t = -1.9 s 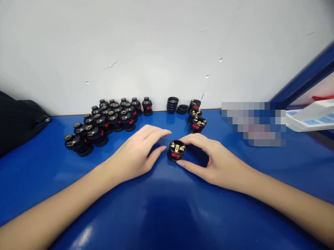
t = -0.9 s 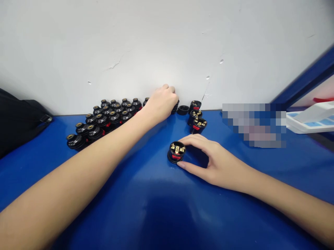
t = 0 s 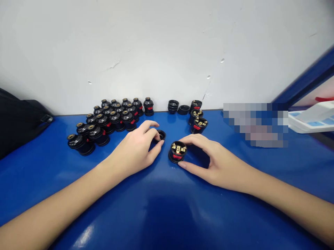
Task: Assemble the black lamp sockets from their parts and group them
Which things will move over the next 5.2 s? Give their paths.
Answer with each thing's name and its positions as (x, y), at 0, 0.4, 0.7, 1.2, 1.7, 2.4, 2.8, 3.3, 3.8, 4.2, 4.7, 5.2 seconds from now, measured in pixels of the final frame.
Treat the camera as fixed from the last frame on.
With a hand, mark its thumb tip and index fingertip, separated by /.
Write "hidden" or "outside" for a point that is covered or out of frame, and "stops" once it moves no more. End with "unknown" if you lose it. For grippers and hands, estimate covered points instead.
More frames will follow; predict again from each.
black socket body with red switch: (177, 151) (178, 153) (181, 143) (180, 146) stops
black domed socket cap: (160, 135) (158, 143) (161, 142) (163, 146) (164, 146) (162, 144) (162, 145) (163, 145) (163, 145) (163, 146) (163, 145) (164, 148)
left hand: (160, 141)/(158, 142) (163, 148)/(159, 144) (165, 151)/(165, 134) (166, 155)/(173, 139) (168, 149)/(174, 138) (168, 151)/(170, 139) (170, 156)/(174, 137) (170, 156)/(171, 133) (171, 156)/(171, 138) (170, 156)/(172, 140) (171, 156)/(171, 139) (170, 157)/(175, 143)
right hand: (181, 160)/(175, 148) (177, 161)/(176, 150) (182, 153)/(179, 145) (184, 153)/(174, 140) (185, 153)/(176, 143) (180, 157)/(180, 140) (180, 154)/(179, 141) (180, 153)/(180, 141) (181, 154)/(180, 141) (180, 153)/(181, 143) (180, 154)/(181, 142) (180, 151)/(181, 147)

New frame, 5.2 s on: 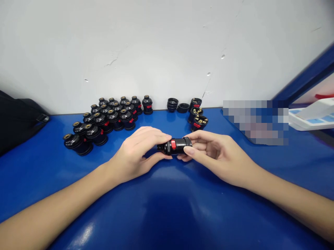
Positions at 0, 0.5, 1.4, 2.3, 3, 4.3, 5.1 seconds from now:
black socket body with red switch: (180, 146) (178, 147) (180, 146) (159, 136) (144, 114) stops
black domed socket cap: (164, 147) (162, 146) (164, 148) (160, 128) (142, 106) stops
black socket body with red switch: (199, 123) (199, 123) (199, 123) (199, 123) (199, 123) (183, 135) (172, 142)
left hand: (171, 156)/(176, 142) (173, 160)/(171, 141) (172, 157)/(174, 143) (158, 138)/(166, 121) (162, 144)/(160, 131) (168, 148)/(166, 129) (171, 152)/(170, 139)
right hand: (181, 151)/(182, 146) (180, 152)/(180, 144) (181, 149)/(184, 149) (180, 158)/(174, 143) (180, 159)/(173, 147) (184, 152)/(183, 128) (190, 126)/(185, 113)

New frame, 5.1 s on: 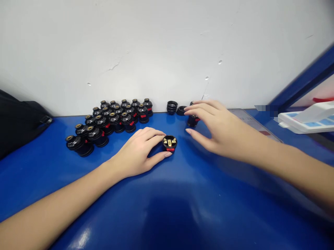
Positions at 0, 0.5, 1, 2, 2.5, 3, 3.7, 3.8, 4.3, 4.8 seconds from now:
black threaded ring: (181, 109) (180, 109) (179, 122) (181, 146) (180, 143) (182, 144) (182, 142) (182, 142) (182, 142) (182, 145)
left hand: (169, 154)/(169, 141) (169, 153)/(170, 141) (170, 154)/(170, 143) (167, 152)/(181, 134) (166, 146)/(173, 134) (173, 141)/(171, 138) (164, 147)/(173, 141) (168, 151)/(173, 135) (167, 153)/(172, 131) (166, 149)/(170, 128)
right hand: (188, 128)/(183, 116) (183, 118)/(184, 117) (186, 138)/(180, 133) (181, 151)/(175, 142) (183, 153)/(179, 138) (185, 151)/(182, 144) (181, 152)/(180, 138) (182, 150)/(182, 137) (182, 150)/(181, 137) (181, 154)/(181, 140)

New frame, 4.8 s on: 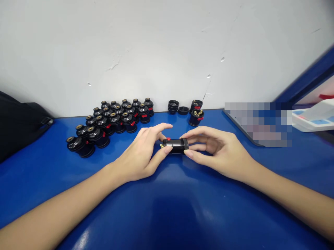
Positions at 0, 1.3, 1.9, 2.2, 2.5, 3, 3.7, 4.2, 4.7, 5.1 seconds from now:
left hand: (168, 149)/(172, 127) (168, 143)/(173, 129) (176, 157)/(177, 128) (169, 146)/(175, 132) (172, 154)/(177, 133) (171, 153)/(173, 129) (170, 150)/(174, 131) (168, 144)/(171, 130) (172, 156)/(174, 133) (171, 155)/(175, 132)
right hand: (185, 154)/(184, 139) (182, 149)/(183, 141) (184, 146)/(184, 141) (184, 151)/(183, 142) (184, 147)/(184, 140) (183, 150)/(183, 140) stops

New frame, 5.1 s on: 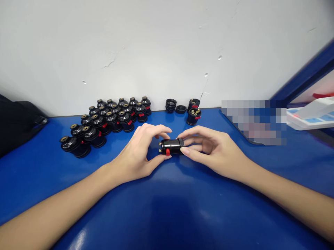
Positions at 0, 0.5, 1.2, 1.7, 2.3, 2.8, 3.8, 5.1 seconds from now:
black socket body with red switch: (170, 147) (170, 147) (170, 148) (171, 146) (171, 148) (171, 147) (171, 145) (178, 149)
black threaded ring: (181, 145) (181, 145) (181, 145) (181, 145) (182, 145) (181, 146) (181, 143) (176, 156)
left hand: (168, 154)/(172, 132) (169, 154)/(171, 132) (167, 147)/(170, 132) (169, 154)/(169, 127) (172, 159)/(170, 132) (169, 155)/(165, 135) (170, 156)/(154, 146) (163, 140)/(165, 130)
right hand: (180, 150)/(179, 140) (181, 151)/(179, 140) (180, 154)/(179, 141) (180, 153)/(179, 141) (180, 153)/(180, 141) (180, 154)/(178, 141) (181, 148)/(178, 137) (177, 161)/(173, 150)

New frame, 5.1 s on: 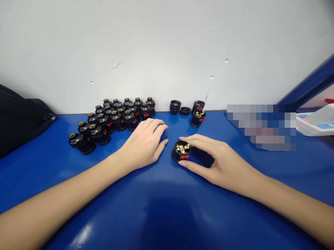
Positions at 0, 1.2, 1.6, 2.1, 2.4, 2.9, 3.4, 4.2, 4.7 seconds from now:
black socket body with red switch: (182, 150) (182, 152) (181, 152) (181, 151) (183, 143) (181, 150) stops
black threaded ring: (180, 156) (180, 158) (179, 158) (179, 157) (193, 145) (192, 150) stops
black domed socket cap: (175, 104) (178, 104) (161, 127) (158, 137) (165, 144) (166, 148) stops
left hand: (167, 140)/(169, 131) (169, 104)/(173, 108) (158, 128)/(159, 131) (162, 143)/(158, 144) (173, 157)/(167, 133) (177, 145)/(177, 146) (177, 157)/(179, 136) (176, 158)/(176, 140) (176, 162)/(178, 143)
right hand: (181, 161)/(177, 150) (182, 162)/(178, 149) (181, 162)/(177, 148) (181, 160)/(176, 146) (186, 151)/(178, 139) (187, 157)/(183, 145) (184, 155)/(182, 142) stops

